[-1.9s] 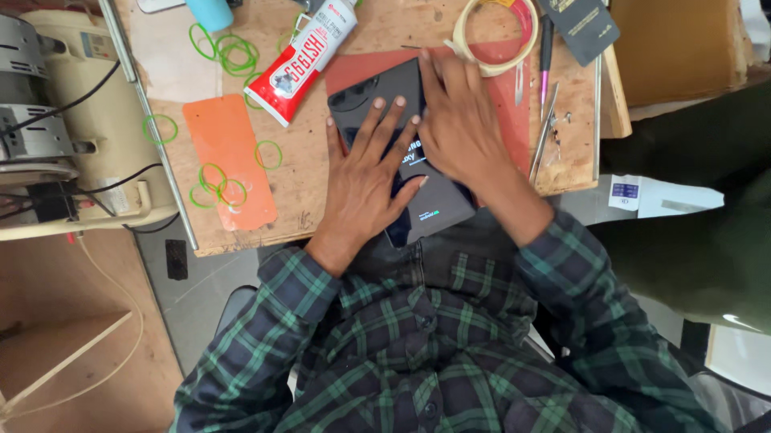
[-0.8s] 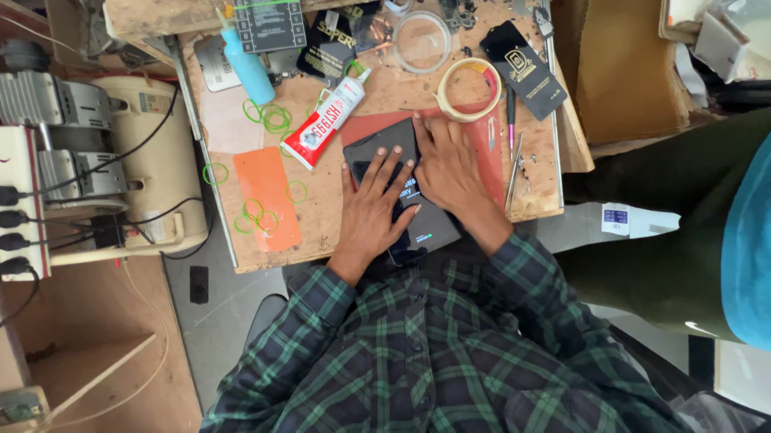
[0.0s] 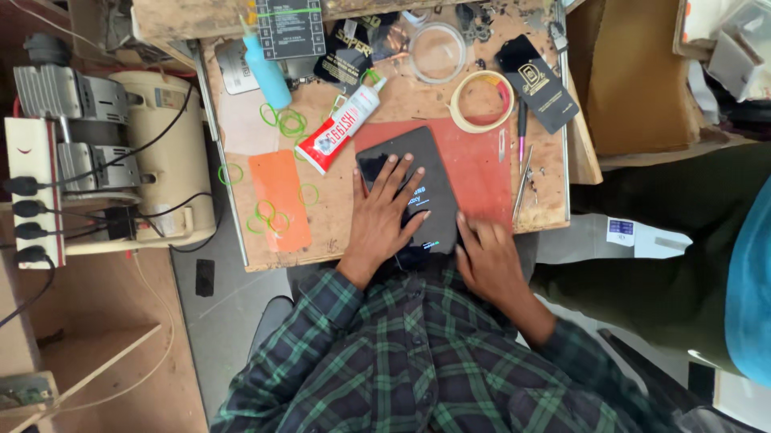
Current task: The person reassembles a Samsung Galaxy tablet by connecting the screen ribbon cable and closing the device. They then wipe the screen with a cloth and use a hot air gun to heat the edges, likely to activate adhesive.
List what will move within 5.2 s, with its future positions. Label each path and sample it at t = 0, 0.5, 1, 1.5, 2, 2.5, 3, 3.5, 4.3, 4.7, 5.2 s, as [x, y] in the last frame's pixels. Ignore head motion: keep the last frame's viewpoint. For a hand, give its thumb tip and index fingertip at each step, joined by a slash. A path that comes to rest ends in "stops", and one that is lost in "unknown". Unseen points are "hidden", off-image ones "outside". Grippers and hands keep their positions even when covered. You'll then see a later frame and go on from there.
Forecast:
black Samsung Galaxy tablet: [408, 196] [409, 197] [407, 193] [404, 194] [407, 194] [405, 195] [404, 195] [416, 195] [421, 212] [418, 206] [413, 194]
left hand: [428, 213]/[421, 168] [426, 213]/[420, 168] [426, 212]/[419, 164] [424, 213]/[417, 166] [426, 212]/[418, 166] [424, 213]/[417, 166] [423, 212]/[415, 168] [441, 212]/[425, 124] [430, 195]/[400, 141] [371, 177]/[359, 171] [434, 212]/[429, 168]
right hand: [457, 248]/[458, 211] [451, 271]/[462, 227] [452, 265]/[462, 216] [450, 258]/[457, 211] [449, 244]/[454, 200] [431, 209]/[441, 164] [417, 172]/[428, 130] [450, 237]/[468, 190] [498, 248]/[506, 218] [480, 181]/[483, 159] [478, 193]/[483, 165]

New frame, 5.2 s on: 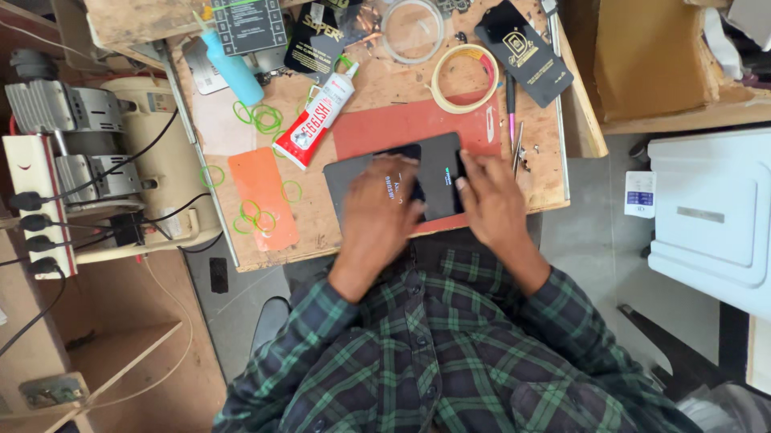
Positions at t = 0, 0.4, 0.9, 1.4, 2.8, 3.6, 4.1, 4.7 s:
left hand: [418, 204]/[409, 160] [437, 222]/[439, 171] [438, 221]/[436, 166] [437, 220]/[435, 167] [436, 220]/[435, 167] [436, 223]/[434, 171] [436, 200]/[418, 138] [390, 173]/[362, 151]
right hand: [463, 182]/[467, 152] [449, 193]/[461, 151] [457, 204]/[462, 162] [462, 224]/[467, 181] [455, 224]/[464, 176] [442, 161]/[456, 115] [513, 232]/[519, 231] [443, 196]/[443, 174]

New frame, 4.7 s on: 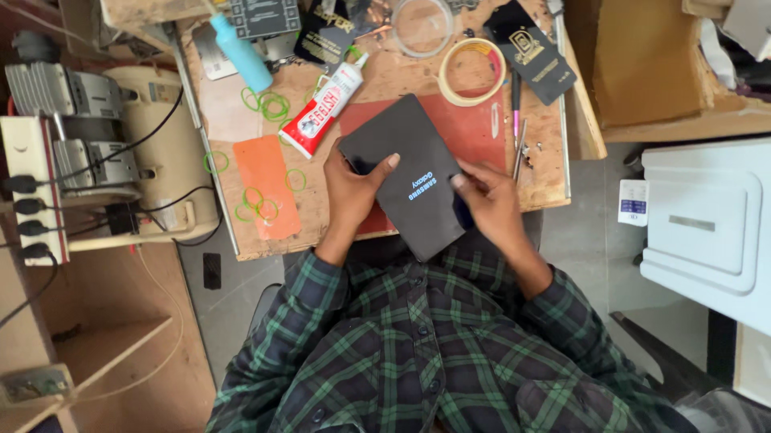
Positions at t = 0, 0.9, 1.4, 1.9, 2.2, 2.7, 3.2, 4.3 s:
left hand: [399, 158]/[372, 136] [431, 188]/[418, 136] stops
right hand: [452, 183]/[451, 162] [428, 139]/[432, 97] [434, 143]/[436, 99] [428, 147]/[436, 99] [461, 235]/[467, 192] [448, 204]/[455, 159] [451, 203]/[457, 160] [452, 226]/[460, 184]

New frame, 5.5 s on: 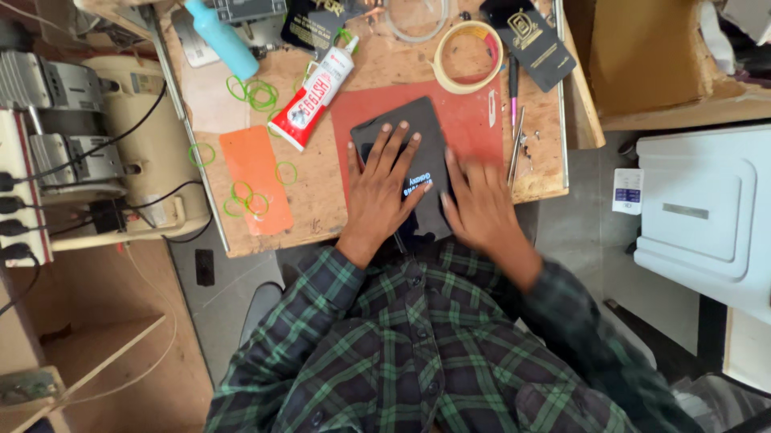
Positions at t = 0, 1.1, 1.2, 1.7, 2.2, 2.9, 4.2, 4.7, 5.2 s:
left hand: [429, 188]/[414, 138] [430, 186]/[415, 136] [429, 187]/[415, 136] [429, 186]/[415, 136] [430, 185]/[418, 137] [426, 184]/[412, 134] [415, 131]/[412, 122] unknown
right hand: [442, 198]/[450, 152] [462, 178]/[465, 174] [473, 209]/[476, 202] [441, 167]/[442, 155] [432, 178]/[446, 134] [446, 216]/[456, 172] [466, 224]/[469, 215] [439, 193]/[440, 189] [441, 174]/[437, 168]

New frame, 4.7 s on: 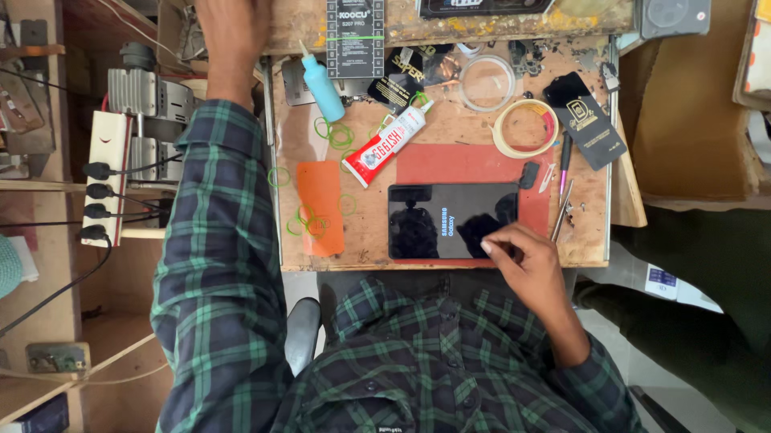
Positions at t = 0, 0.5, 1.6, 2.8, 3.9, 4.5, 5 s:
light blue needle-tip squeeze bottle: [323, 90] [323, 90] [325, 99] [411, 263] [392, 279] [384, 245] hidden
pink cleaning cloth: hidden [280, 12] [573, 258] [595, 273] [578, 275] [578, 283] [572, 278]
right hand: [487, 247]/[489, 243] [493, 229]/[490, 223] [582, 259]/[587, 255] [578, 268]/[585, 266] [559, 275]/[566, 271] stops

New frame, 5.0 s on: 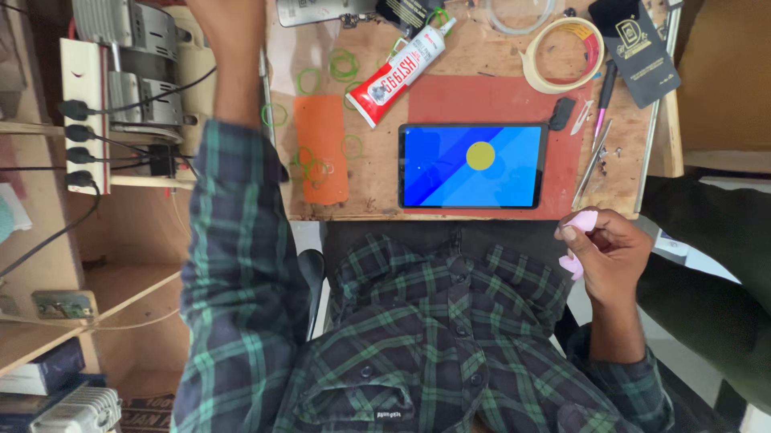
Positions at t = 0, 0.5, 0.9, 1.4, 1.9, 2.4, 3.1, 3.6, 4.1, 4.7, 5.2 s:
black Samsung Galaxy tablet: [471, 166] [471, 166] [476, 166] [473, 176] [470, 178] [475, 175] [462, 171] [457, 166] [455, 168] [447, 171] [447, 171]
pink cleaning cloth: [578, 235] [584, 227] [558, 239] [521, 248] [514, 245] [536, 210] [456, 200] [433, 216] [423, 188] [414, 189] [419, 211]
right hand: [567, 231]/[573, 226] [565, 221]/[572, 217] [535, 235]/[549, 224] [506, 244]/[508, 231] [498, 242]/[499, 231] [525, 207]/[527, 191] [441, 229]/[436, 201] [437, 236]/[422, 215] [423, 231]/[408, 197] [419, 234]/[406, 200] [415, 231]/[402, 194]

